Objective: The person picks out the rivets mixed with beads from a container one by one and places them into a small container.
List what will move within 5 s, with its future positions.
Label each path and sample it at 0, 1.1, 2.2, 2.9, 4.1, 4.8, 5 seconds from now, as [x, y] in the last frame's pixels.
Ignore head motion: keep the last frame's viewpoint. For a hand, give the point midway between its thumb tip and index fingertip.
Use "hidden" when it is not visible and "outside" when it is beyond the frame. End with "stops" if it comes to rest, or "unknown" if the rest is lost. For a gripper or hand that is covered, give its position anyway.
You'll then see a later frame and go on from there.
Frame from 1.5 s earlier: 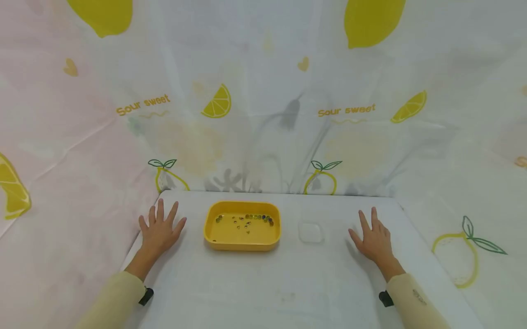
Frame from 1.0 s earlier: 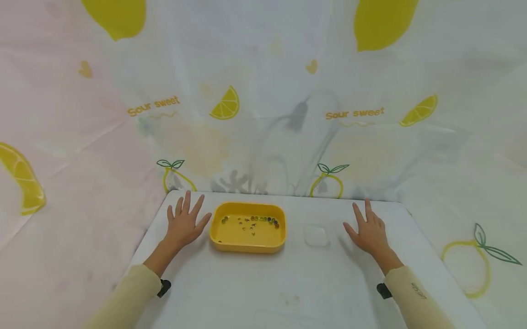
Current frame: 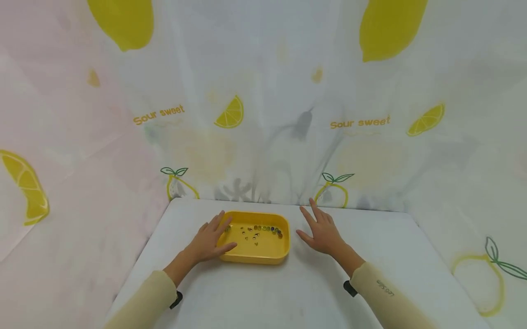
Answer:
right hand: [295, 218] [262, 235] [249, 239] [248, 244] stops

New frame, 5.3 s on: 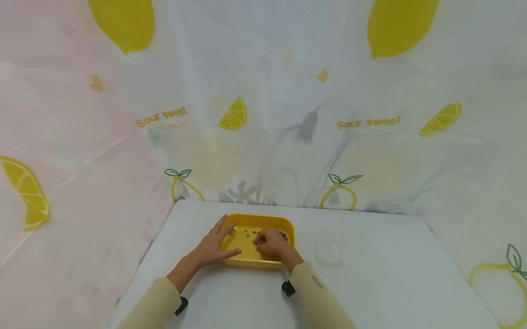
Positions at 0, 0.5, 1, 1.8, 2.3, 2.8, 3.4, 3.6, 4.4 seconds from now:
small metal rivet: hidden [254, 249] [247, 245] [262, 236] [268, 237] [273, 235] [285, 232] [291, 232] [304, 232]
right hand: [251, 249] [249, 250] [242, 245] [258, 238] [263, 238] [268, 236] [281, 233] [285, 232] [300, 232]

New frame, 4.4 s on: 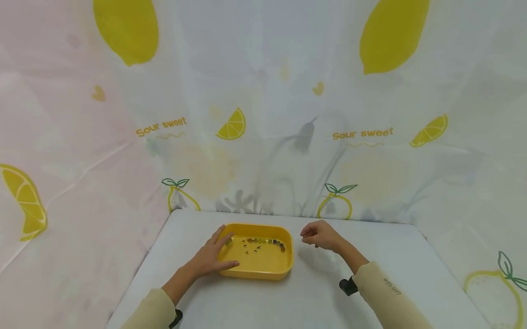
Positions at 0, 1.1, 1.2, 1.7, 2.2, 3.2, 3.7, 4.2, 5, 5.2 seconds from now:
small metal rivet: [302, 239] [328, 241] [328, 243] [327, 245] [325, 240] [327, 242] [327, 245] [326, 244] hidden hidden
right hand: [298, 240] [323, 241] [324, 242] [323, 244] [321, 240] [323, 241] [323, 244] [323, 244] [323, 237] [328, 230]

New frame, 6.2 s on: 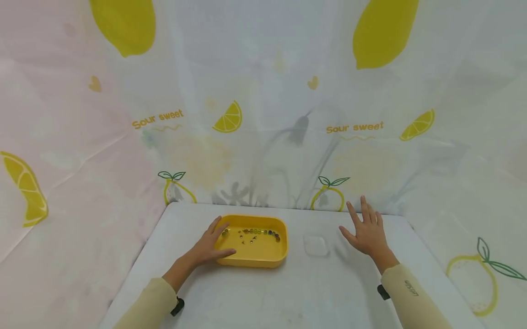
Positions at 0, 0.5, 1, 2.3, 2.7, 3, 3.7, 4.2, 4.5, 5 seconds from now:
right hand: [342, 217] [339, 215] [337, 215] [326, 216] [319, 215] [303, 216] [262, 224] [250, 235] [247, 241] [245, 242]

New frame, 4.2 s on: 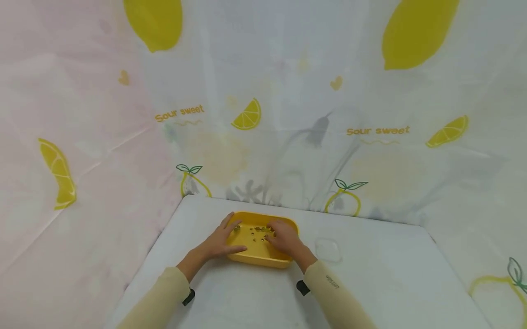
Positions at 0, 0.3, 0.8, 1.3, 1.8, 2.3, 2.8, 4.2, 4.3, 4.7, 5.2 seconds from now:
small metal rivet: [265, 237] [264, 237] [263, 238] [262, 238] [261, 238] [260, 238] [261, 237] [269, 223] [274, 219] [295, 216] [319, 214]
right hand: [262, 233] [259, 239] [257, 240] [257, 241] [257, 242] [256, 241] [256, 240] [265, 224] [269, 222] [289, 215] [313, 212]

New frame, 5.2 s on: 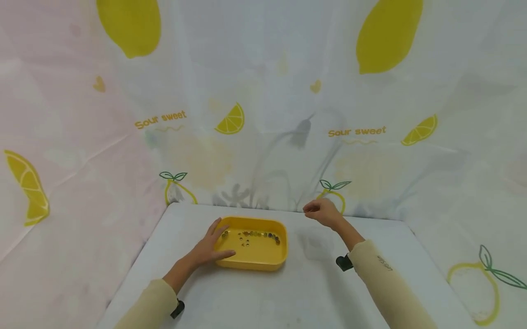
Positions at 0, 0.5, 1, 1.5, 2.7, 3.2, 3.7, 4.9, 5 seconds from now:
small metal rivet: [306, 215] [322, 213] [330, 220] [331, 225] [326, 231] [323, 237] [321, 237] [311, 243] [311, 243]
right hand: [300, 213] [316, 212] [324, 219] [327, 224] [322, 229] [319, 236] [318, 236] [336, 216] [338, 216]

